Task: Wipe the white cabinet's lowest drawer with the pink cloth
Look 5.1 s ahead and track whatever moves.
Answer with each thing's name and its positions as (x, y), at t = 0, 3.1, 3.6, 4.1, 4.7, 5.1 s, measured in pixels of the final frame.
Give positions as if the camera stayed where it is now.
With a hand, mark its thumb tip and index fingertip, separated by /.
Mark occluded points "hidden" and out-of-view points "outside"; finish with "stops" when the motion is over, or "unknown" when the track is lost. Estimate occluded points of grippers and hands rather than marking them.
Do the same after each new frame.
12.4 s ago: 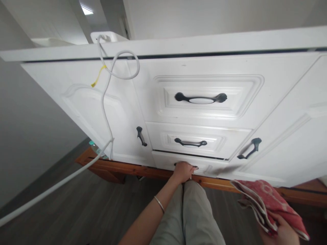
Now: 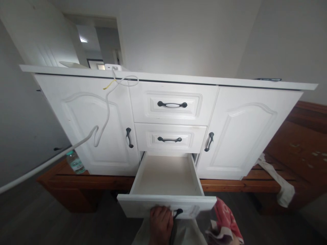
pink patterned cloth: hidden (195, 165) (143, 166) (167, 168) (202, 172) (190, 213)
white drawer with black handle: (167, 207) (169, 164) stops
left hand: (168, 213)/(172, 215) (168, 232)/(161, 204) (163, 225)/(160, 210) (169, 229)/(161, 203) (168, 225)/(161, 203) (162, 227)/(160, 204)

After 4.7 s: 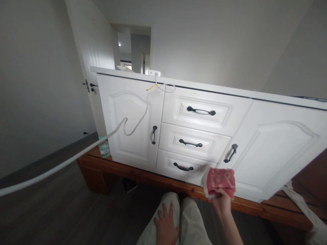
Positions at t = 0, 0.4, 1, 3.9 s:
pink patterned cloth: (220, 182) (202, 220) (196, 219) (169, 161)
white drawer with black handle: (183, 167) (183, 167) (184, 165) (175, 203)
left hand: (177, 227)/(172, 203) (172, 226)/(171, 203) (193, 168)/(191, 172) unknown
right hand: (214, 189)/(218, 191) (201, 232)/(200, 230) (199, 231)/(196, 225) (167, 161)/(167, 161)

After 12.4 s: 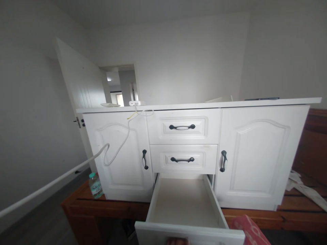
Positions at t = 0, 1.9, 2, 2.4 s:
pink patterned cloth: hidden outside (222, 242) (194, 174)

